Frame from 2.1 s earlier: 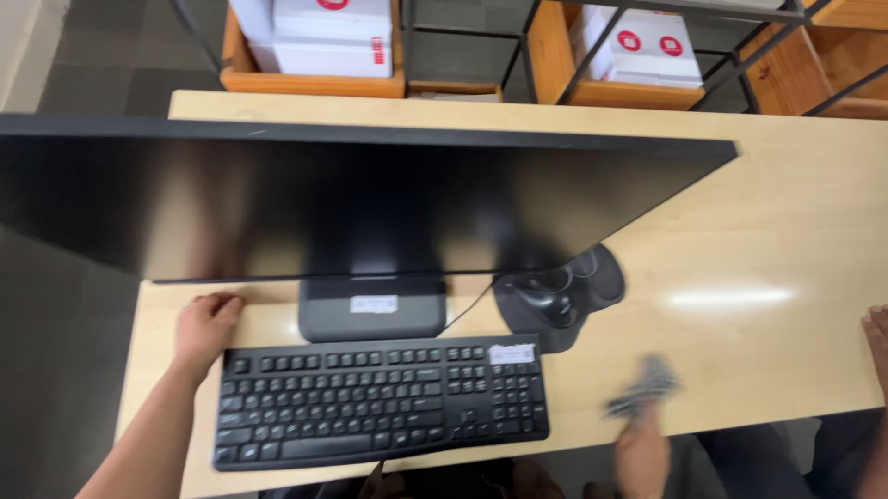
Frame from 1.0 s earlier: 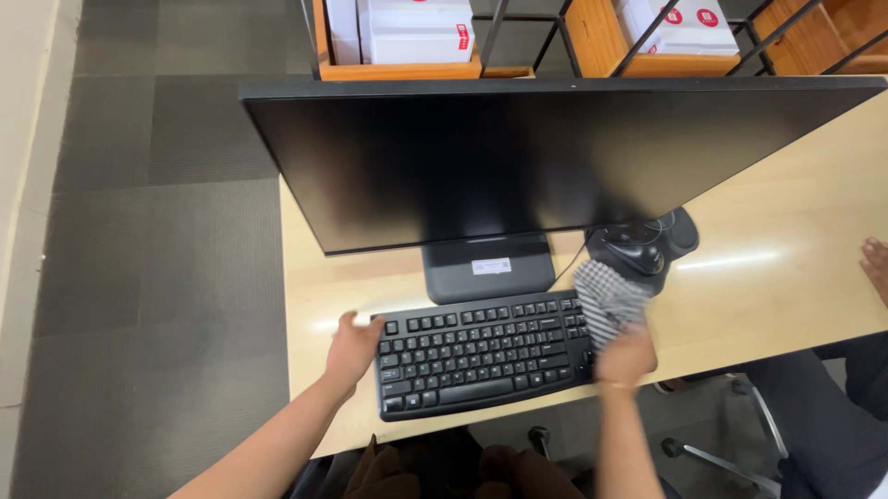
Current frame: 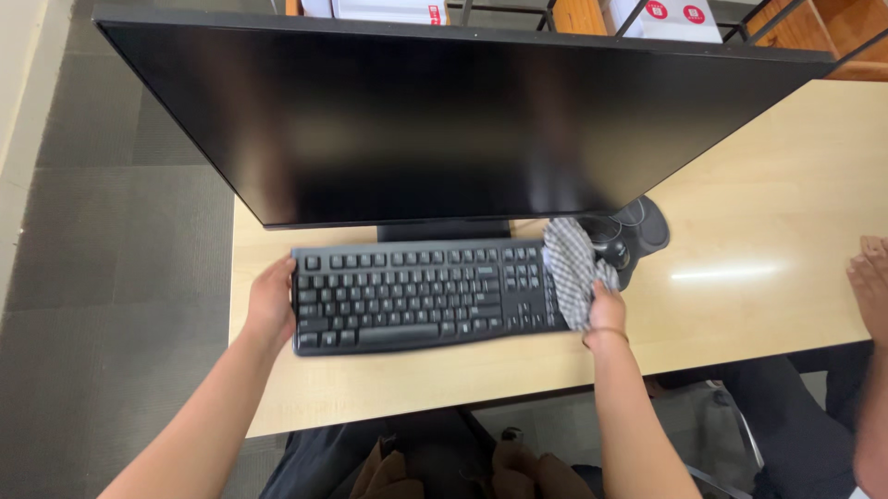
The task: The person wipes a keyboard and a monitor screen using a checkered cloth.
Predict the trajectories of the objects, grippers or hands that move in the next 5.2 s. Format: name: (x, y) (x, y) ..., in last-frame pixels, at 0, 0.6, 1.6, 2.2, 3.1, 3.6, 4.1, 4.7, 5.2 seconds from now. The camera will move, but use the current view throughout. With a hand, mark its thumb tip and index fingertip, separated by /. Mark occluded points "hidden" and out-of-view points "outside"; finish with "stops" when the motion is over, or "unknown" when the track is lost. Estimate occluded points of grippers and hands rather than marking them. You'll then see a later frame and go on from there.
black-and-white checkered cloth: (574, 270) (528, 317) (417, 365) (560, 349) (446, 372) (465, 358) (392, 378) (383, 379) (566, 346)
right hand: (599, 283)/(594, 279) (488, 373)/(479, 335) (421, 388)/(395, 368) (557, 379)/(544, 350) (459, 405)/(430, 384) (488, 381)/(448, 373) (418, 411)/(385, 396) (409, 416)/(378, 400) (566, 368)/(555, 344)

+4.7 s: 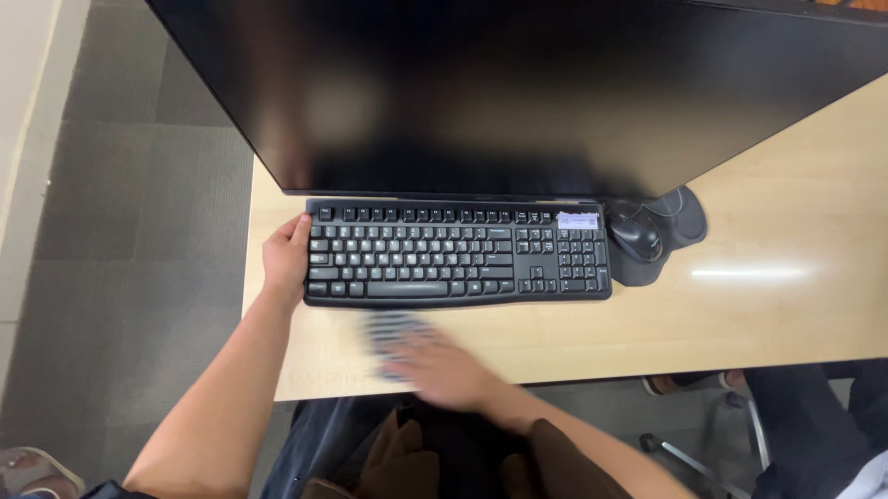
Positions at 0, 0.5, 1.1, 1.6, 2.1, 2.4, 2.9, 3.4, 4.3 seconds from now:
black keyboard: (458, 252) (453, 256) (465, 292) (470, 311) (471, 311) (471, 317) (471, 310) (467, 299) (474, 288)
black-and-white checkered cloth: (393, 342) (574, 321) (619, 296) (630, 294) (601, 301) (600, 309) (600, 298) (600, 291) (570, 239)
left hand: (305, 218)/(315, 216) (304, 224)/(313, 222) (311, 269)/(318, 261) (325, 280)/(321, 274) (369, 380)/(340, 287) (366, 385)/(322, 290) (370, 381)/(321, 284) (366, 365)/(319, 269) (331, 255)/(324, 233)
right hand: (417, 379)/(387, 362) (574, 343)/(564, 319) (625, 298)/(616, 288) (635, 321)/(638, 307) (583, 351)/(607, 311) (575, 363)/(619, 313) (577, 355)/(625, 298) (582, 338)/(620, 295) (542, 263)/(567, 248)

